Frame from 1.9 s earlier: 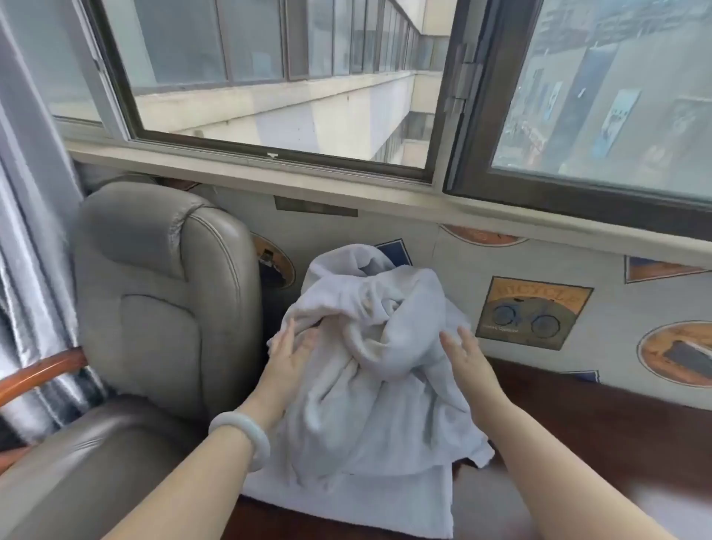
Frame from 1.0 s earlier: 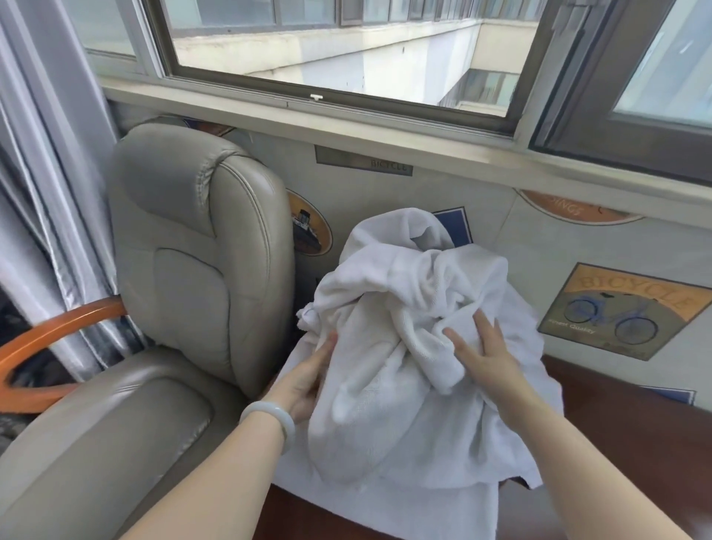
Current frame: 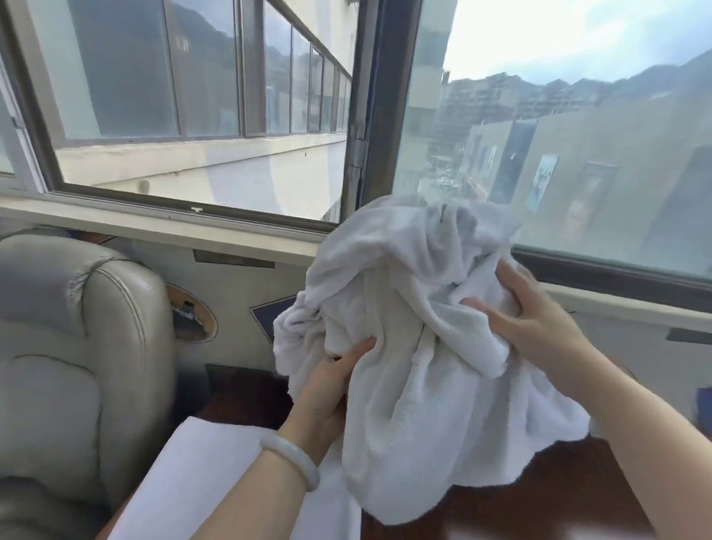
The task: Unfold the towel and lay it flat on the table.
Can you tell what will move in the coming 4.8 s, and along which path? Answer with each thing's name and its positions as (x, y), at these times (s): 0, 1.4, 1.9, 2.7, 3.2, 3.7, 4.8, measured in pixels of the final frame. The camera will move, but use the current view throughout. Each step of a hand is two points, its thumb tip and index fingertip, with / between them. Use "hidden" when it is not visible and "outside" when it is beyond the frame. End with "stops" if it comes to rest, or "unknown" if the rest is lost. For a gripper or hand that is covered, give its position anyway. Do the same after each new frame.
pile of crumpled white towels: (423, 345) (520, 484) (509, 490) outside stops
white towel: hidden hidden hidden (580, 483) (630, 509) outside outside
left hand: (377, 341)/(383, 334) (491, 453)/(489, 458) (523, 502)/(495, 484) (545, 500)/(503, 498) outside outside outside
right hand: (459, 298)/(471, 253) (536, 507)/(535, 440) outside outside (656, 512)/(638, 502) outside outside

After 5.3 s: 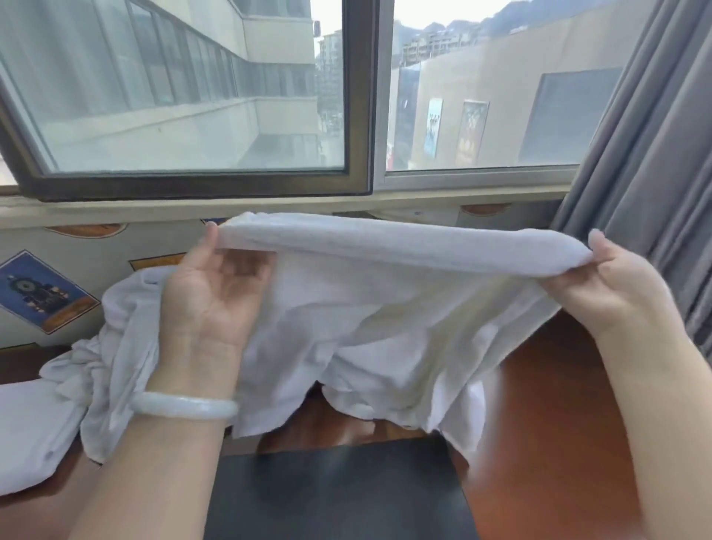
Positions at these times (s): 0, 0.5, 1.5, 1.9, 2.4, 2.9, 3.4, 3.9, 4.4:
white towel: (393, 432) (397, 434) (350, 455) (343, 478) (344, 472) (339, 467) (331, 454) (344, 467) (357, 455)

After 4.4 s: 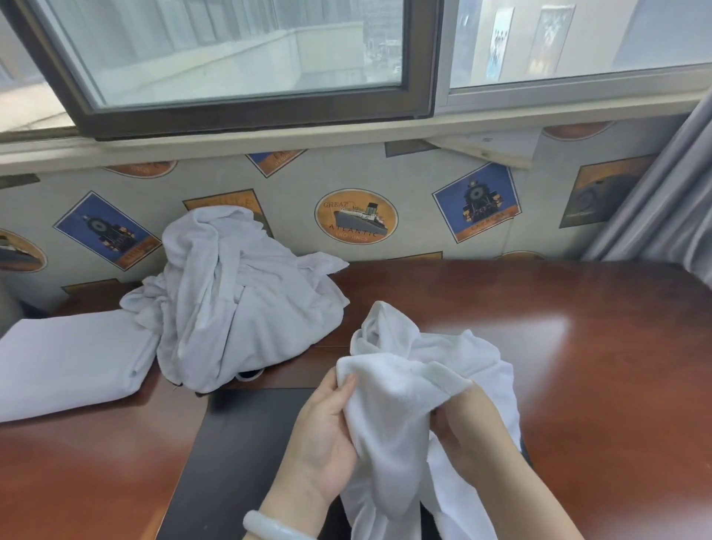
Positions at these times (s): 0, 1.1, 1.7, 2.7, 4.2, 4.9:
white towel: (417, 401) (420, 356) (384, 334) (593, 404) (597, 185) (617, 291)
left hand: (357, 374)/(373, 359) (434, 339)/(402, 311) (357, 343)/(374, 334) (463, 423)/(475, 413) outside (451, 191)/(495, 174)
right hand: (419, 380)/(414, 385) (448, 165)/(426, 167) (396, 38)/(372, 39) outside outside outside

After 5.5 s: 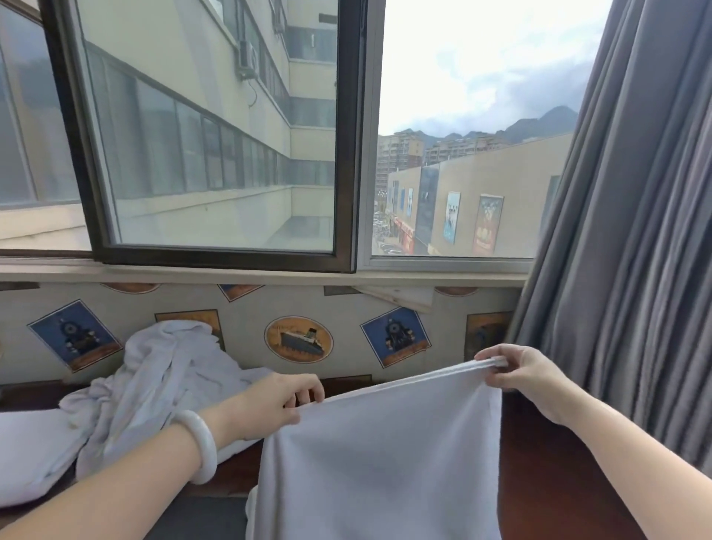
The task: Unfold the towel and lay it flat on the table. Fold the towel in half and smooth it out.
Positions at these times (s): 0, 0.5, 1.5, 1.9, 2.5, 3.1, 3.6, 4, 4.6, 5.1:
white towel: (384, 462) (377, 468) (372, 315) (391, 267) (372, 502) outside outside outside outside outside
left hand: (299, 414)/(320, 408) (295, 385)/(306, 385) (316, 204)/(310, 206) (307, 192)/(310, 191) outside outside outside outside outside outside
right hand: (484, 385)/(476, 367) (479, 391)/(477, 386) (492, 221)/(493, 222) (533, 210)/(532, 210) outside outside outside outside outside outside

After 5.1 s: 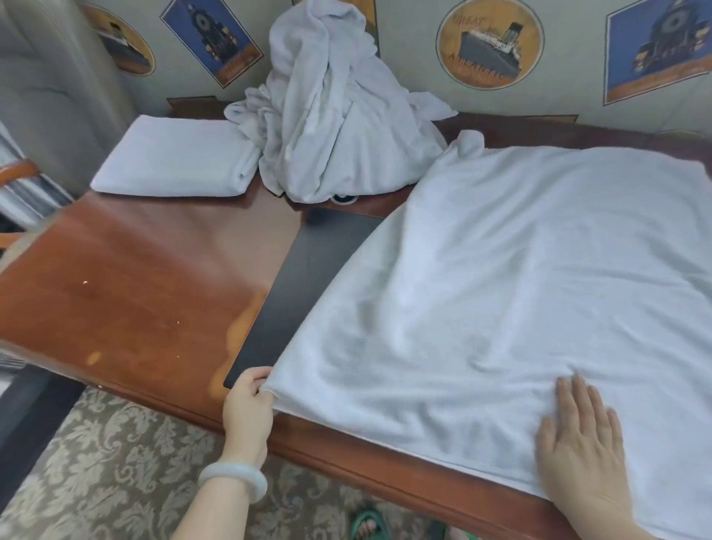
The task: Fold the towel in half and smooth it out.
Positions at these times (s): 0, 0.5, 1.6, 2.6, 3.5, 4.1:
white towel: (528, 317) (518, 319) (559, 332) (547, 340) (512, 326) (527, 331)
left hand: (270, 382)/(277, 364) (261, 397)/(284, 385) (341, 416)/(340, 377) (320, 423)/(324, 430) (554, 448)/(559, 407) (554, 446)/(561, 404)
right hand: (550, 422)/(566, 386) (551, 418)/(566, 385) (518, 471)/(514, 445) (527, 523)/(507, 512) (651, 507)/(635, 485) (663, 521)/(667, 528)

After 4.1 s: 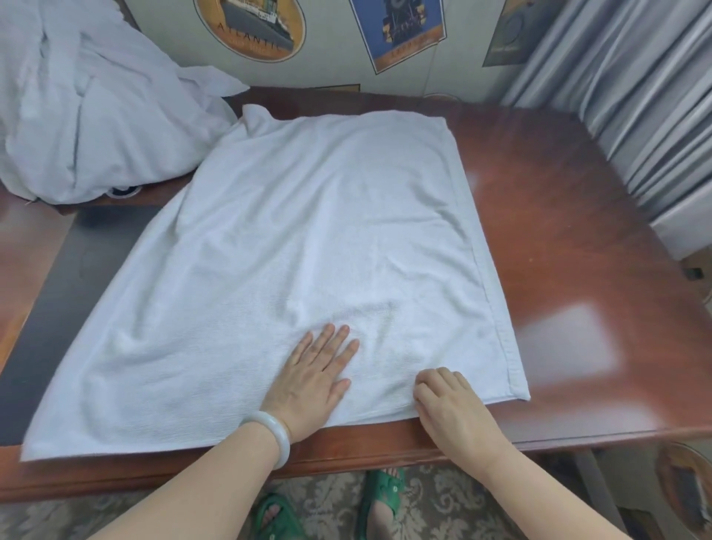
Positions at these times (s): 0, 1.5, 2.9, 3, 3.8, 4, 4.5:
white towel: (311, 284) (321, 280) (373, 312) (376, 303) (365, 258) (355, 252) (341, 250)
left hand: (345, 375)/(351, 339) (355, 371)/(346, 342) (357, 366)/(346, 332) (328, 337)/(319, 308) (302, 318)/(298, 288) (183, 269)/(180, 258) (214, 258)/(213, 277)
right hand: (424, 401)/(423, 406) (423, 413)/(428, 424) (488, 360)/(485, 341) (466, 328)/(464, 317) (353, 285)/(359, 259) stops

